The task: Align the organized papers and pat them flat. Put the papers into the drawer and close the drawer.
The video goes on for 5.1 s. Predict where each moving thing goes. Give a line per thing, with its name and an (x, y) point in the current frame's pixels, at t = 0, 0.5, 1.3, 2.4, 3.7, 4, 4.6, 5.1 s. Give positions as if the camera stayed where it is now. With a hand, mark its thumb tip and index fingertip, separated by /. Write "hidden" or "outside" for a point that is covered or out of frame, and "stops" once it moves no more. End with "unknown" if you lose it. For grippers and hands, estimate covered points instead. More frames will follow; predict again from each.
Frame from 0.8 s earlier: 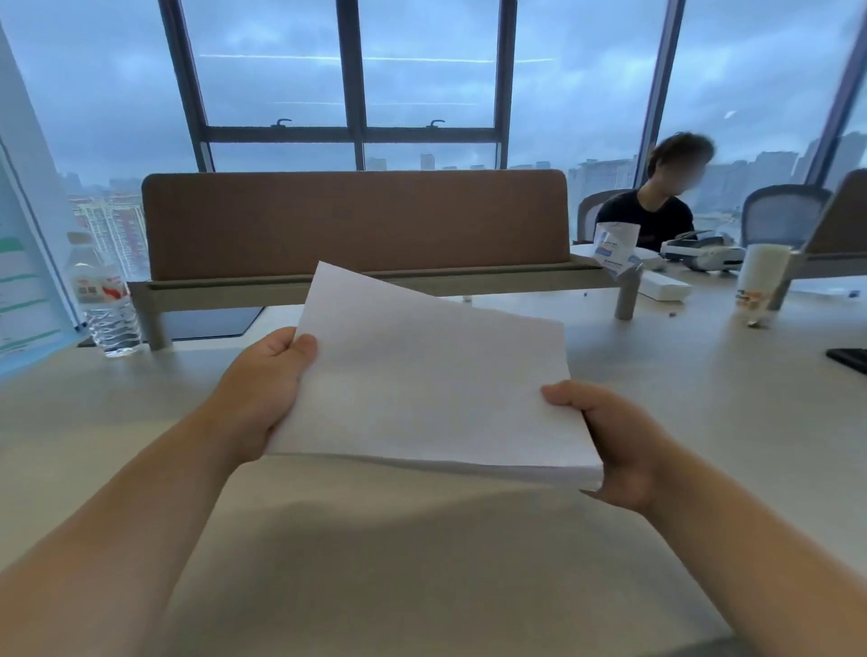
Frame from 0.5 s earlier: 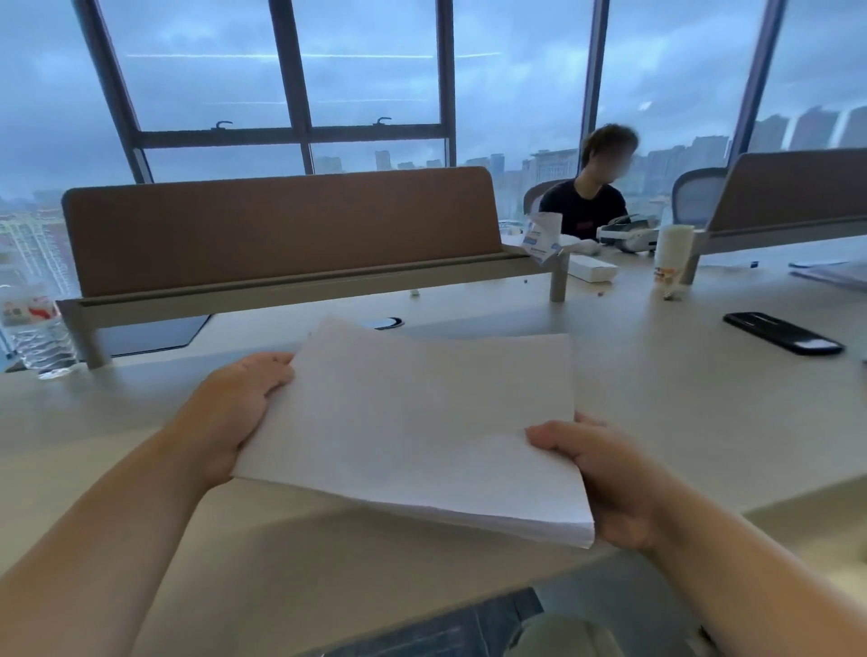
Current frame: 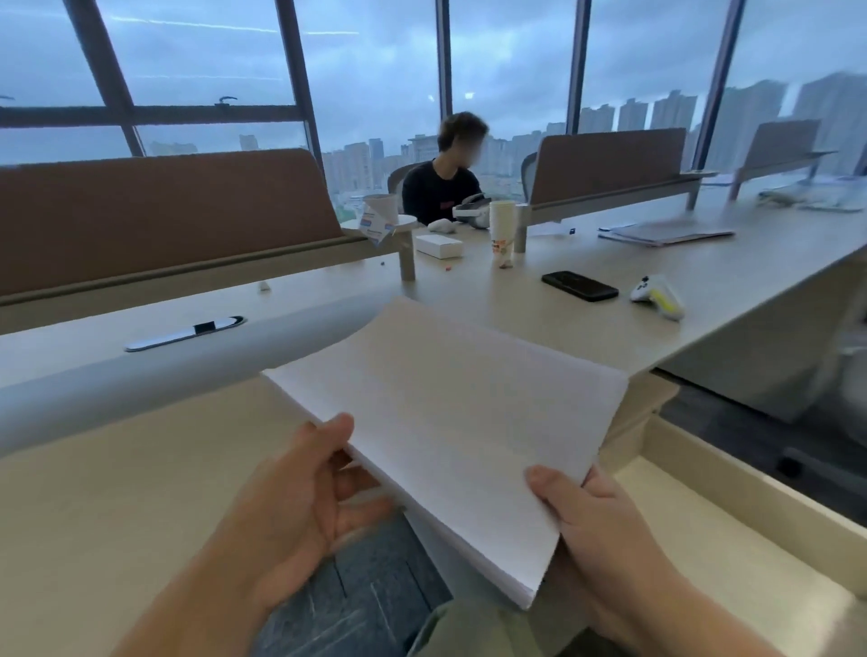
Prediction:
stack of white paper: (461, 427) (568, 476) outside (715, 572) (764, 587) (764, 587) hidden hidden
light wooden drawer: (738, 549) (738, 549) (738, 549) (738, 549) (780, 597) (705, 535) (610, 481) (599, 474)
left hand: (351, 421)/(373, 425) (498, 496)/(502, 490) (738, 604)/(684, 578) (723, 628)/(664, 582) outside outside/(665, 540) (587, 519)/(535, 440) (560, 498)/(523, 439)
right hand: (527, 472)/(522, 447) (641, 523)/(636, 497) outside (796, 619)/(841, 578) outside (803, 616)/(793, 534) (629, 513)/(642, 458) (593, 496)/(616, 451)

